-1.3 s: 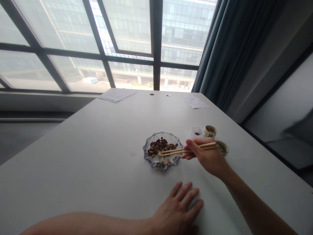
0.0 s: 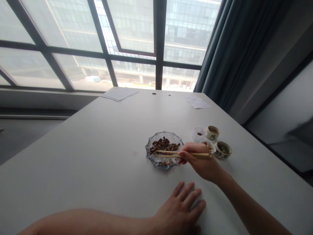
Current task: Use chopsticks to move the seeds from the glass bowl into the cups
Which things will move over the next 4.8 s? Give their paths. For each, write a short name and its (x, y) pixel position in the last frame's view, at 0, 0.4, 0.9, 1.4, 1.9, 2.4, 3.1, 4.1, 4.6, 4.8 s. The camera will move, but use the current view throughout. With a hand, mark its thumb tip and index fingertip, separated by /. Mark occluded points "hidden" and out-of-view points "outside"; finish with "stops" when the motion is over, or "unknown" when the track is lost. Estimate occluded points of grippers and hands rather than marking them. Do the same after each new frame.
pair of wooden chopsticks: (183, 154) (182, 155) (235, 131) (250, 140) (203, 145) (198, 145) (228, 134) (191, 143) (212, 132) (231, 125)
left hand: (202, 230)/(205, 203) (202, 231)/(205, 204) (198, 229)/(204, 203) (195, 225)/(204, 203) (200, 228)/(203, 202) (197, 212)/(203, 202) (198, 212)/(203, 202) (200, 220)/(203, 203) (202, 227)/(204, 202) (202, 227)/(204, 202)
right hand: (177, 152)/(179, 161) (177, 151)/(177, 161) (233, 121)/(229, 128) (251, 132)/(245, 137) (194, 138)/(197, 153) (187, 139)/(193, 152) (218, 121)/(218, 138) (182, 138)/(188, 149) (206, 122)/(204, 132) (224, 113)/(222, 122)

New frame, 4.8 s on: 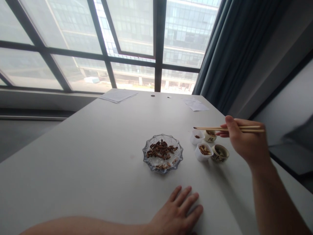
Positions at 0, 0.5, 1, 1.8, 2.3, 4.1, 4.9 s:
pair of wooden chopsticks: (228, 129) (206, 138) (191, 145) (189, 146) (218, 135) (191, 148) (214, 134)
left hand: (199, 234)/(201, 208) (199, 234)/(202, 208) (199, 233)/(201, 208) (201, 234)/(201, 207) (194, 218)/(200, 208) (195, 222)/(200, 208) (198, 234)/(201, 208)
right hand: (221, 117)/(219, 126) (199, 129)/(199, 139) (182, 140)/(188, 151) (182, 136)/(188, 151) (214, 120)/(210, 136) (180, 142)/(185, 154) (206, 123)/(205, 132)

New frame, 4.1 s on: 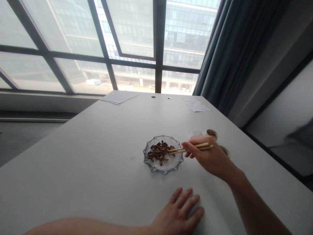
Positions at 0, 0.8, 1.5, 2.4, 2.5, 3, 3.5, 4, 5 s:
pair of wooden chopsticks: (191, 149) (214, 135) (200, 143) (228, 129) (227, 130) (204, 142) (191, 147) (227, 129) (192, 148)
left hand: (197, 224)/(202, 210) outside/(202, 210) outside/(203, 210) outside/(202, 210) outside/(202, 210) outside/(202, 210) (199, 234)/(203, 210) outside/(202, 210) outside/(203, 209)
right hand: (180, 143)/(186, 155) (206, 124)/(205, 133) (191, 136)/(193, 146) (221, 117)/(220, 126) (219, 118)/(220, 127) (194, 136)/(197, 144) (180, 141)/(188, 154) (219, 119)/(220, 126) (184, 138)/(188, 151)

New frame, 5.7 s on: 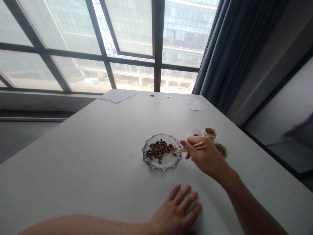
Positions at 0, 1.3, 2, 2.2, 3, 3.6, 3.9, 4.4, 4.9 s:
pair of wooden chopsticks: (189, 149) (226, 128) (192, 146) (192, 146) (216, 132) (186, 146) (195, 144) (224, 131) (199, 136)
right hand: (179, 140)/(190, 156) (219, 116)/(218, 125) (183, 141)/(187, 152) (182, 140)/(188, 152) (207, 122)/(206, 131) (179, 138)/(181, 149) (198, 129)/(193, 143) (225, 119)/(220, 132) (194, 125)/(190, 134)

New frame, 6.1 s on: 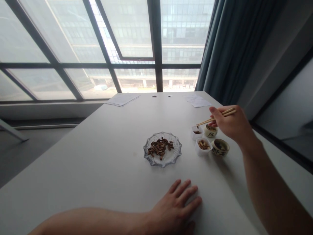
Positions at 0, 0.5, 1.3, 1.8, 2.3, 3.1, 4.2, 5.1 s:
pair of wooden chopsticks: (217, 118) (180, 138) (177, 140) (178, 139) (217, 119) (182, 135) hidden (208, 123)
right hand: (207, 107)/(211, 118) (172, 132)/(179, 141) (167, 136)/(174, 145) (170, 132)/(174, 142) (207, 110)/(211, 118) (173, 132)/(180, 141) unknown

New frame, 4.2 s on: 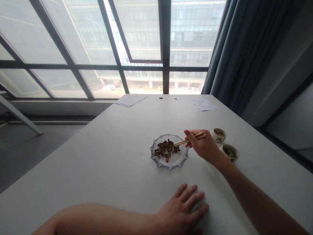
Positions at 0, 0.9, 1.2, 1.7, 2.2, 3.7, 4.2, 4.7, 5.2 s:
pair of wooden chopsticks: hidden (218, 127) (195, 139) (190, 144) (226, 161) hidden (207, 156) (190, 148) (195, 149)
left hand: (203, 234)/(207, 207) (203, 233)/(207, 207) (202, 233)/(207, 207) (204, 232)/(208, 207) outside/(209, 208) (201, 221)/(207, 210) stops

